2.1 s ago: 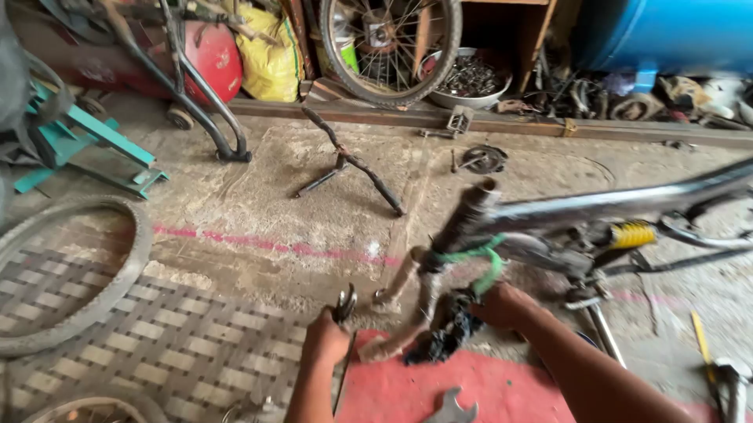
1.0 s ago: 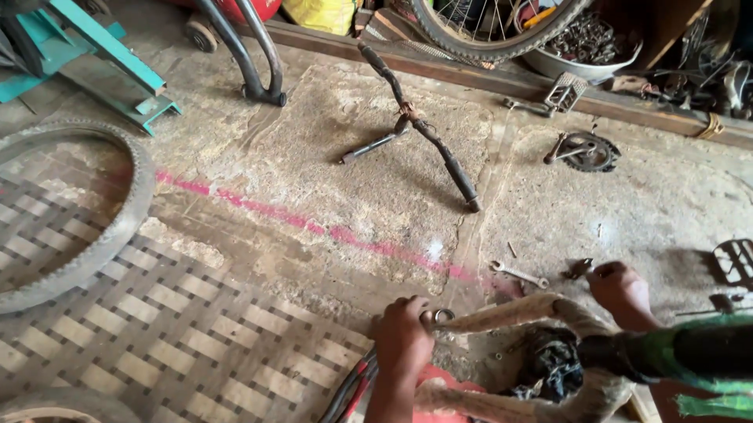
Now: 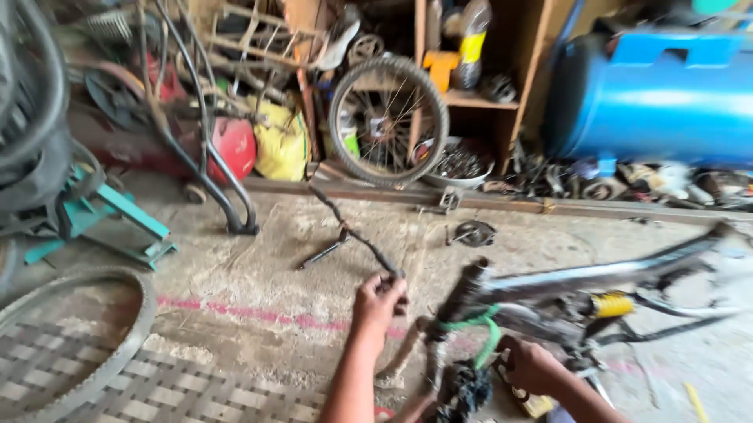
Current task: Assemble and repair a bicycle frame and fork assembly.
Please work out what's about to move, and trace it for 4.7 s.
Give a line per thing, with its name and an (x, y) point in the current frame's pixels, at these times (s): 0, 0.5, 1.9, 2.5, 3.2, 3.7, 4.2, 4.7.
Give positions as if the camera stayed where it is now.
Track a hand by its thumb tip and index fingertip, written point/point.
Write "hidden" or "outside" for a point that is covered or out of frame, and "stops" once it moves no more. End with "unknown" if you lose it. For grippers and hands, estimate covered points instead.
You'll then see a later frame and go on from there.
metal headset bracket: (501, 356) (611, 295) (555, 294) (491, 306) (496, 313) (463, 311) (460, 301) (455, 302)
headset locknut: (398, 294) (447, 274) hidden hidden hidden hidden hidden hidden
black bicycle frame with fork: (571, 300) (571, 300) (653, 374) (662, 389) (662, 389) (662, 389) (662, 383) (657, 382)
left hand: (404, 283)/(403, 284) (455, 253)/(460, 256) (526, 287)/(531, 280) (444, 279)/(454, 247) (455, 288)/(455, 256) (474, 281)/(426, 252) (451, 279)/(450, 286) (451, 288)/(450, 289)
right hand: (508, 362)/(502, 352) (605, 303)/(610, 247) (556, 274)/(558, 271) (508, 325)/(513, 301) (502, 336)/(501, 293) (520, 300)/(518, 268) (498, 312)/(492, 301) (499, 302)/(489, 267)

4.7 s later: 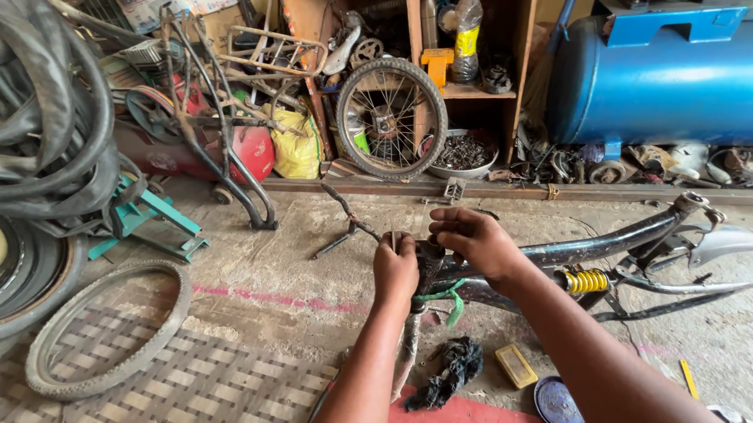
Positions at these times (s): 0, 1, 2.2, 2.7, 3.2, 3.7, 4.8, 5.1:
left hand: (408, 237)/(410, 240) (408, 236)/(409, 240) (409, 236)/(408, 239) (418, 232)/(408, 236) (428, 245)/(395, 207) (427, 246)/(393, 207) (431, 246)/(396, 210) (437, 247)/(398, 207)
right hand: (441, 237)/(433, 215) (453, 224)/(450, 210) (438, 250)/(427, 223) (445, 238)/(443, 209) (458, 253)/(451, 227) (459, 254)/(452, 228) (444, 243)/(439, 216) (445, 244)/(438, 215)

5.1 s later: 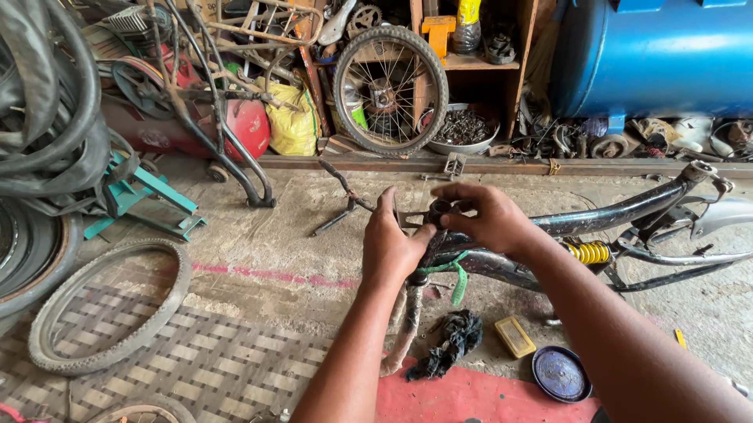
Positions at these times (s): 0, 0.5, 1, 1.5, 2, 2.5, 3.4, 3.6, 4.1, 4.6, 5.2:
left hand: (433, 226)/(392, 184) (435, 233)/(421, 207) (435, 231)/(421, 210) stops
right hand: (441, 222)/(434, 193) (432, 221)/(443, 202) (436, 225)/(428, 200) (444, 219)/(427, 198) (428, 216)/(431, 197) (444, 221)/(426, 194) (435, 222)/(427, 196) (430, 220)/(430, 198) (431, 218)/(431, 200) (432, 220)/(420, 201) (433, 222)/(438, 202)

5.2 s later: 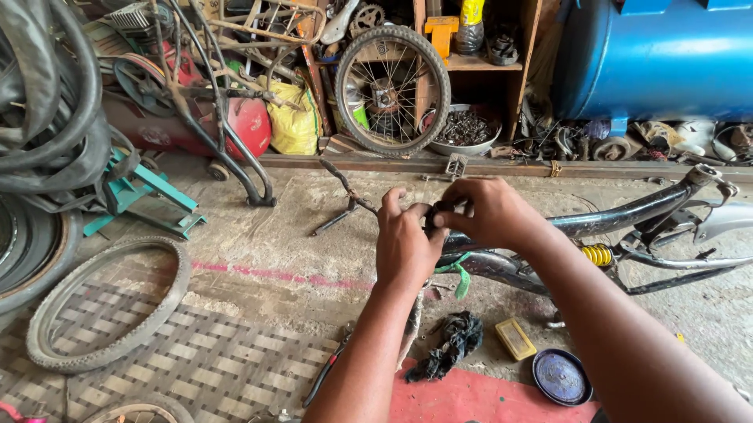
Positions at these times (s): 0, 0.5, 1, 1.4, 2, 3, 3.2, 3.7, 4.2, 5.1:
right hand: (439, 221)/(443, 202) (452, 195)/(457, 176) (457, 207)/(451, 189) (436, 221)/(442, 203) (446, 228)/(432, 194) (439, 229)/(431, 191) (434, 235)/(439, 215) (432, 230)/(443, 212) (429, 236)/(443, 219) (436, 230)/(442, 216)

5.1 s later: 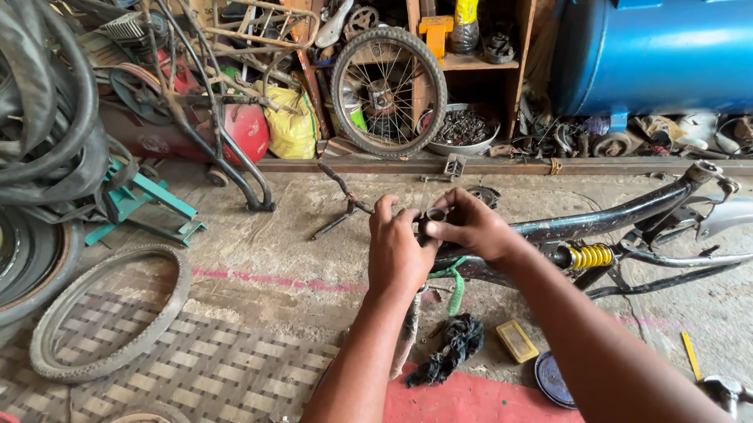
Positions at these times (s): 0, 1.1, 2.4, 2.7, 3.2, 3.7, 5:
right hand: (429, 228)/(435, 214) (424, 229)/(433, 215) (427, 232)/(428, 215) (427, 230)/(423, 212) (421, 229)/(434, 214) (427, 230)/(419, 211) (421, 227)/(432, 212)

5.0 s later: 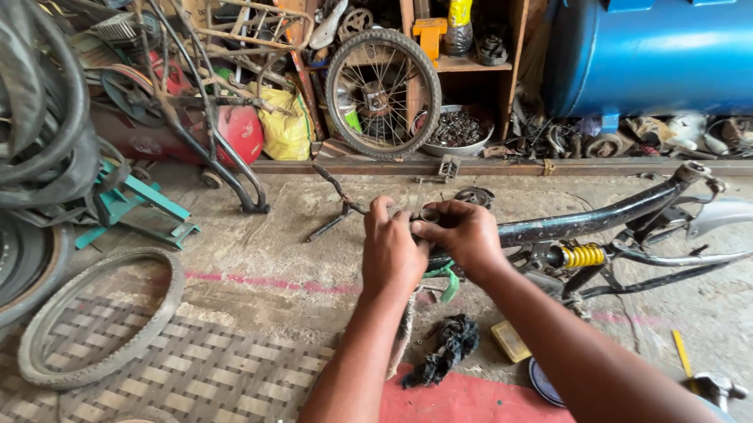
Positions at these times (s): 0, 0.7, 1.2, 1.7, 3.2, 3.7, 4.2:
large flat wrench: hidden hidden hidden hidden outside outside (423, 415)
left hand: (424, 244)/(407, 214) (425, 245)/(404, 219) (423, 245)/(407, 218) (426, 244)/(410, 219) (430, 223)/(406, 207) (395, 209)/(382, 219) (395, 206)/(384, 210)
right hand: (416, 228)/(427, 213) (419, 227)/(422, 214) (411, 231)/(428, 216) (425, 227)/(427, 213) (468, 244)/(470, 250) unknown

